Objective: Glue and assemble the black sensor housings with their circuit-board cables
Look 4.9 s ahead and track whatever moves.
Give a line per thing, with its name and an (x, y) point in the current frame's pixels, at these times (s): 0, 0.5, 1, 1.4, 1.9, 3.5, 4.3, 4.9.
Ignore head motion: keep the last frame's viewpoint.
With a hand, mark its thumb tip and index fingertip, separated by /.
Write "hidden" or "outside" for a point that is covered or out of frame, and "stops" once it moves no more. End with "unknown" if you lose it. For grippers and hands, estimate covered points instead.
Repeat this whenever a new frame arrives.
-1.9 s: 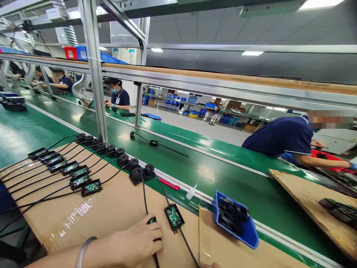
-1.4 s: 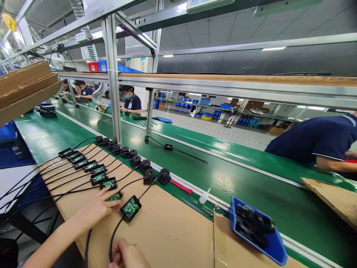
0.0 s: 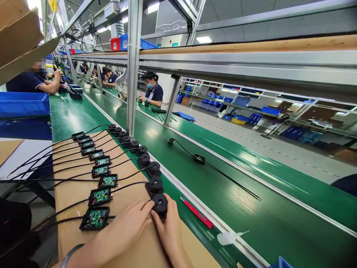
black sensor housing with circuit-board cable: (160, 204) (159, 204) (159, 203) (161, 203) (160, 204) (154, 184) stops
left hand: (144, 216)/(154, 208) (138, 216)/(152, 202) (138, 216)/(151, 205) (138, 222)/(147, 212) (136, 225)/(137, 224) (145, 186)/(153, 191) (147, 248)/(168, 230) (155, 237)/(150, 238)
right hand: (157, 209)/(162, 195) (156, 209)/(160, 195) (157, 209)/(160, 196) (157, 209)/(161, 196) (157, 213)/(160, 199) (166, 211)/(169, 195) (160, 212)/(153, 209) (144, 238)/(138, 224)

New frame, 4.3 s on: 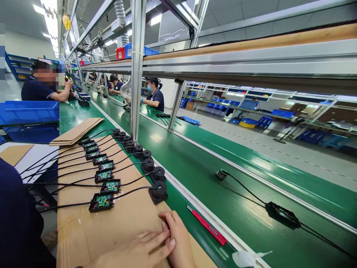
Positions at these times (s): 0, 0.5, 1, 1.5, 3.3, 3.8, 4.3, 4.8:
black sensor housing with circuit-board cable: hidden hidden hidden hidden hidden hidden outside (220, 264)
left hand: (151, 264)/(174, 244) (160, 252)/(154, 252) (157, 255)/(152, 261) (159, 251)/(153, 260) unknown
right hand: (165, 223)/(157, 218) (147, 252)/(141, 235) outside/(140, 220) outside/(140, 223) unknown

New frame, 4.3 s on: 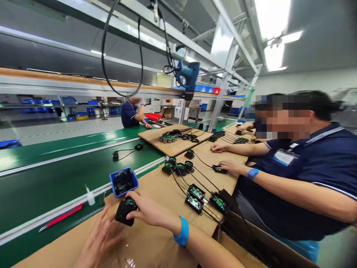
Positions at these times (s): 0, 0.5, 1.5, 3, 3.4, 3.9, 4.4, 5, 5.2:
black sensor housing with circuit-board cable: (127, 211) (91, 226) (71, 267) (94, 262) (96, 266) (95, 264) (96, 263) (97, 266) (97, 266)
small white glue bottle: (90, 197) (90, 197) (90, 197) (120, 207) (126, 208) (123, 205) (110, 211) (104, 218) (103, 219)
left hand: (110, 217)/(113, 207) (87, 217)/(88, 214) (24, 255)/outside (94, 264)/(90, 238) (93, 263)/(92, 238) (95, 266)/(92, 237) (93, 266)/(92, 237) stops
right hand: (125, 220)/(124, 198) outside/(152, 238) (93, 206)/(94, 197) (120, 203)/(121, 203) (123, 206)/(125, 205) (122, 202)/(123, 204) (106, 213)/(109, 211) (98, 226)/(100, 219) (98, 227)/(99, 220)

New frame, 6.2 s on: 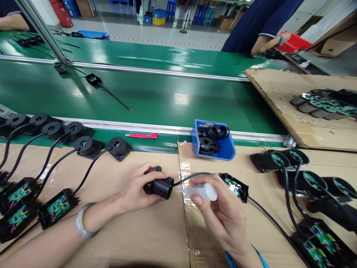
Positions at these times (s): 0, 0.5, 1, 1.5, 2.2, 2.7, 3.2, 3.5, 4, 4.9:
small white glue bottle: (202, 192) (203, 194) (211, 194) (202, 193) (202, 194) (202, 194) (201, 196) (201, 198) (199, 200) (255, 202)
left hand: (162, 195)/(168, 176) (163, 194)/(169, 177) (163, 194)/(169, 177) (163, 195)/(169, 177) (164, 195)/(169, 177) (163, 194)/(169, 177) (164, 194)/(170, 177) (163, 194)/(169, 177) (163, 194)/(169, 177) (170, 203)/(169, 177)
right hand: (193, 193)/(192, 184) (194, 195)/(192, 185) (199, 195)/(199, 183) (194, 194)/(193, 185) (193, 194)/(192, 187) (194, 194)/(192, 188) (191, 194)/(190, 188) (192, 196)/(190, 191) (191, 198)/(191, 189) (250, 201)/(250, 192)

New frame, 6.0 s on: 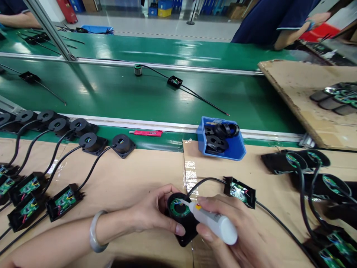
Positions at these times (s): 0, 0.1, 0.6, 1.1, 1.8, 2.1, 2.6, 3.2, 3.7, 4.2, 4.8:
black sensor housing with circuit-board cable: (181, 215) (181, 215) (183, 216) (183, 216) (162, 189) (163, 188) (164, 189) (165, 193) (166, 192) (168, 189) (169, 188)
small white glue bottle: (214, 222) (213, 224) (214, 218) (222, 220) (194, 141) (172, 129) (173, 131) stops
round black cap with hole: hidden hidden hidden hidden hidden hidden hidden (195, 152) (158, 177) (167, 182) (169, 183)
left hand: (186, 246)/(183, 205) (186, 248)/(183, 205) (186, 252)/(182, 205) (186, 243)/(182, 204) (170, 202)/(167, 179) (167, 198)/(169, 178) (174, 202)/(169, 176) (160, 178)/(169, 157) (165, 188)/(169, 168) (169, 196)/(172, 187) (171, 198)/(177, 194)
right hand: (201, 222)/(200, 208) (200, 223)/(199, 208) (203, 220)/(202, 204) (208, 218)/(209, 205) (185, 143)/(189, 134) (166, 126)/(168, 127) (212, 125)/(215, 123) (214, 162)/(204, 155) (168, 196)/(179, 176) (179, 194)/(181, 187) (194, 193)/(184, 191)

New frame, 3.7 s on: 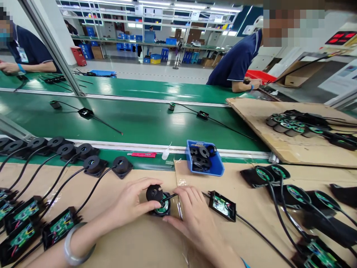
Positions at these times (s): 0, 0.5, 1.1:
round black cap with hole: (155, 194) (162, 198) (164, 198)
left hand: (160, 203)/(164, 185) (164, 211)/(167, 202) (166, 212)/(171, 208)
right hand: (163, 212)/(172, 192) (173, 209)/(174, 203) (186, 208)/(177, 206)

